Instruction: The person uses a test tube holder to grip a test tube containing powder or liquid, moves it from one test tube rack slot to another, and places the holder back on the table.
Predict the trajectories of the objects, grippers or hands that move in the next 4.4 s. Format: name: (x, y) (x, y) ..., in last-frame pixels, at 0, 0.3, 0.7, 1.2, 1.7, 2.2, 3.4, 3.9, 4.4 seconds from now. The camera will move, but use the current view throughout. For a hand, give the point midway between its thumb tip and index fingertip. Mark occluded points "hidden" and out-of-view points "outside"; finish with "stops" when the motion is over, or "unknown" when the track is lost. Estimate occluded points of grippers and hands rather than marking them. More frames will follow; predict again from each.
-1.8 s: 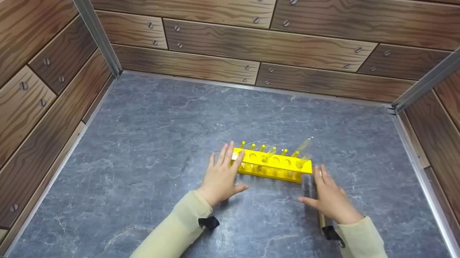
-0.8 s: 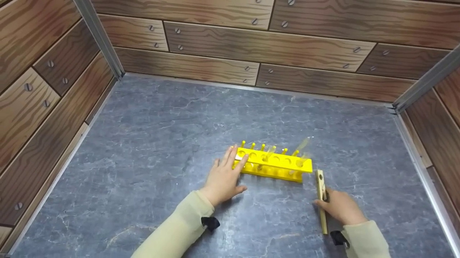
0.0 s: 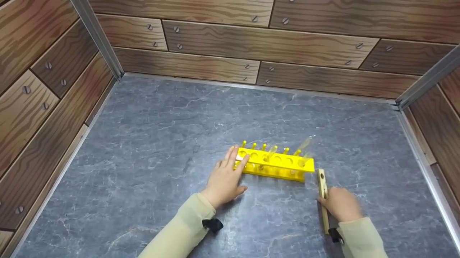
wooden test tube holder: (323, 193) (323, 197) (322, 199) (324, 199) (327, 200) (330, 198) (334, 193) stops
right hand: (326, 205) (327, 206) (327, 206) (331, 204) (333, 205) (335, 204) (338, 192) stops

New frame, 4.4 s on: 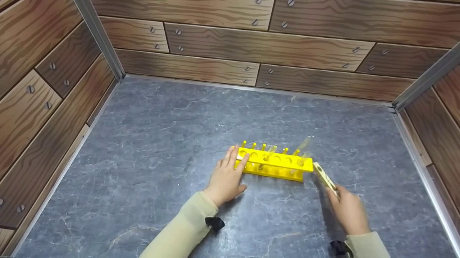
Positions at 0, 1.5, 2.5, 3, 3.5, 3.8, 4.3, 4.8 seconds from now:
wooden test tube holder: (331, 186) (334, 183) (335, 179) (334, 177) stops
right hand: (334, 191) (337, 188) (339, 186) (339, 183) stops

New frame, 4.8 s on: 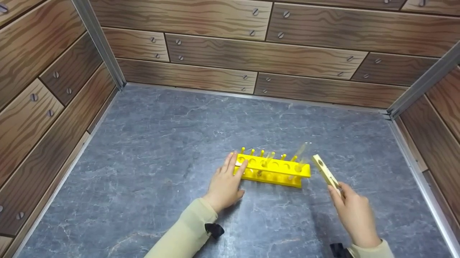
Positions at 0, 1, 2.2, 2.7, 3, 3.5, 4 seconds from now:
wooden test tube holder: (332, 180) (329, 177) (325, 175) (323, 176) (320, 175) (318, 175) (317, 175)
right hand: (335, 186) (333, 184) (328, 183) (326, 182) (323, 182) (321, 182) (319, 182)

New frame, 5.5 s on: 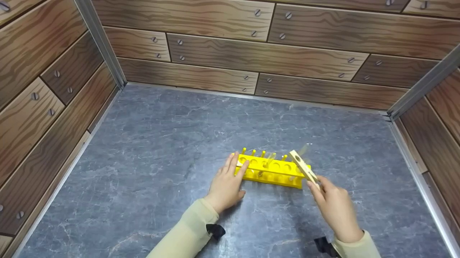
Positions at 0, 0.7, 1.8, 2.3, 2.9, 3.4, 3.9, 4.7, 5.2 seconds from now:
wooden test tube holder: (310, 175) (308, 175) (303, 175) (301, 174) (299, 174) (296, 174) (295, 173) (291, 171) (289, 170)
right hand: (313, 182) (311, 183) (307, 182) (304, 183) (302, 182) (301, 182) (298, 182) (296, 181) (294, 184)

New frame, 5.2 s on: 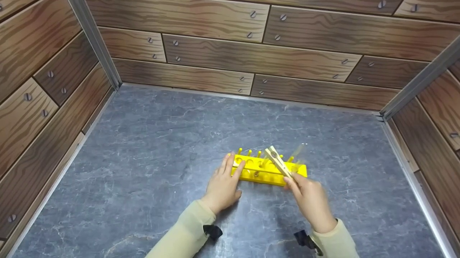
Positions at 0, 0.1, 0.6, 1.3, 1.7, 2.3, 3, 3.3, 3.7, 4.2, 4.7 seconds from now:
wooden test tube holder: (285, 170) (284, 170) (282, 168) (281, 170) (280, 171) (279, 172) (278, 172) stops

